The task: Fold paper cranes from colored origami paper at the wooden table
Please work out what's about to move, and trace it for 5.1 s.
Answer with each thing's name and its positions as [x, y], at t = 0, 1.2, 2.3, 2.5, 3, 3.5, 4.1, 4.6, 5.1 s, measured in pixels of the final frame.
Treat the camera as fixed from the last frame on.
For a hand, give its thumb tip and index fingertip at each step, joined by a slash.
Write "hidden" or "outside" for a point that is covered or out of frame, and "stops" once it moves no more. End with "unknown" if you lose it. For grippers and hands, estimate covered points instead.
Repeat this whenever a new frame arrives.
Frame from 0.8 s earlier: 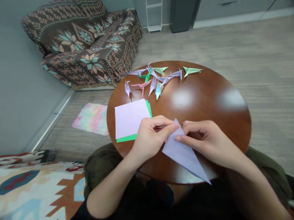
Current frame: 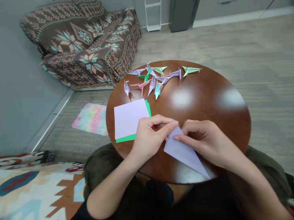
folded lavender origami paper: [182, 149] [181, 148] [178, 145] [178, 145] [177, 145] [176, 144] [182, 138] [178, 138] [180, 135]
left hand: [181, 124]/[179, 129] [178, 122]/[182, 124] [181, 123]/[185, 123] [181, 123]/[186, 122] [181, 123]/[187, 123] [179, 122]/[181, 121] [187, 128]/[180, 130] [182, 124]/[179, 127] [177, 124]/[177, 129]
right hand: [174, 137]/[181, 145] [173, 137]/[179, 145] [173, 132]/[172, 136] [173, 134]/[172, 136] [172, 134]/[172, 136] [172, 133]/[170, 132] [182, 119]/[182, 126] stops

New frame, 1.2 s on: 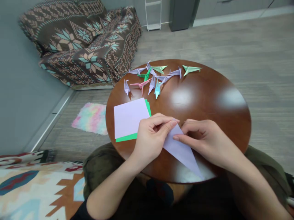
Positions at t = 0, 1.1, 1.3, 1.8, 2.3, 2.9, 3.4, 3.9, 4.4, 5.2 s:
folded lavender origami paper: [181, 147] [178, 145] [178, 145] [178, 145] [176, 144] [182, 138] [178, 137] [180, 135] [183, 132] [180, 135]
left hand: [178, 121]/[182, 123] [182, 122]/[185, 122] [181, 123]/[186, 121] [181, 123]/[188, 123] [179, 122]/[181, 121] [188, 128]/[180, 130] [183, 124]/[180, 127] [177, 124]/[177, 129] [173, 122]/[172, 128] [176, 126]/[175, 130]
right hand: [173, 137]/[180, 145] [174, 132]/[173, 135] [174, 134]/[172, 136] [173, 134]/[172, 135] [172, 132]/[170, 132] [183, 118]/[182, 126] [182, 120]/[180, 127] [181, 119]/[182, 128] [178, 126]/[176, 128] [174, 130]/[170, 130]

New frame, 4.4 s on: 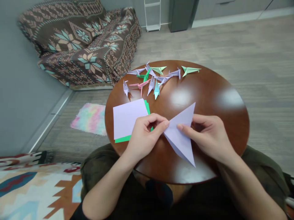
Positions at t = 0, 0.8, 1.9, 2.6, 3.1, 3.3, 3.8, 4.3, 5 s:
folded lavender origami paper: [181, 133] [178, 136] [179, 139] [188, 166] [193, 170] [189, 165] [190, 136] [186, 134] [176, 130]
left hand: [172, 123]/[171, 129] [175, 127]/[174, 131] [173, 130]/[173, 136] [181, 134]/[179, 133] [178, 134]/[176, 134] [177, 130]/[174, 130] [184, 130]/[177, 135] [178, 128]/[174, 133] [169, 124]/[166, 129]
right hand: [176, 127]/[175, 129] [173, 131]/[169, 131] [174, 128]/[175, 136] [170, 153]/[178, 159] [174, 154]/[187, 163] [173, 151]/[186, 159] [180, 125]/[182, 132] [177, 130]/[176, 132] [186, 126]/[187, 127]

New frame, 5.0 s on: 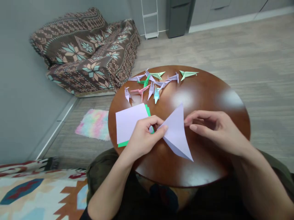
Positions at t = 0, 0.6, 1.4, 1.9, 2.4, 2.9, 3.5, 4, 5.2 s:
folded lavender origami paper: [176, 132] [182, 138] [178, 126] [179, 127] [172, 129] [181, 143] [181, 139] [174, 129] [179, 135]
left hand: [169, 127]/[166, 132] [172, 136]/[171, 139] [169, 123]/[164, 127] [176, 135]/[170, 134] [178, 138]/[173, 153] [172, 125]/[172, 126] [174, 125]/[173, 132] [170, 123]/[169, 126] [169, 123]/[169, 123]
right hand: [185, 128]/[186, 129] [182, 134]/[180, 137] [197, 112]/[193, 113] [179, 125]/[179, 126] [178, 138]/[173, 131] [177, 130]/[179, 143] [180, 127]/[180, 130] [177, 130]/[179, 136] [177, 130]/[179, 132]

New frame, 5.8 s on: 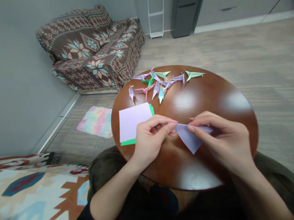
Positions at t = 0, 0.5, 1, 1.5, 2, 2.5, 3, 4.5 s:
folded lavender origami paper: [191, 136] [191, 138] [191, 137] [190, 137] [192, 142] [195, 142] [195, 139] [185, 130]
left hand: [178, 124]/[177, 125] [180, 126]/[179, 127] [181, 129]/[179, 128] [181, 127]/[178, 128] [185, 131]/[182, 127] [183, 133]/[181, 130] [179, 130]/[180, 128] [176, 129]/[175, 127]
right hand: [188, 128]/[191, 131] [186, 129]/[187, 134] [185, 130]/[187, 134] [185, 130]/[188, 134] [183, 132]/[186, 137] [188, 133]/[192, 139] [196, 124]/[203, 131] [192, 129]/[195, 134]

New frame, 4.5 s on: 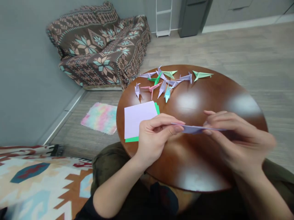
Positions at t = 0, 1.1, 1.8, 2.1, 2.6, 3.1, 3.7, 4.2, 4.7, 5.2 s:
folded lavender origami paper: [195, 129] [192, 133] [189, 143] [190, 141] [189, 134] [182, 131] [177, 127] [177, 129] [176, 127] [179, 128]
left hand: [186, 128]/[184, 126] [183, 124]/[181, 125] [194, 127]/[186, 133] [189, 124]/[182, 135] [189, 130]/[182, 136] [194, 131]/[188, 130] [188, 133]/[184, 128] [190, 134]/[183, 131] [192, 135]/[186, 133] [187, 136]/[184, 130]
right hand: [201, 129]/[205, 134] [196, 130]/[201, 134] [184, 137]/[186, 145] [184, 134]/[185, 141] [186, 132]/[190, 138] [188, 129]/[190, 136] [193, 130]/[196, 136] [194, 133]/[199, 139] [190, 130]/[192, 137] [192, 130]/[195, 137]

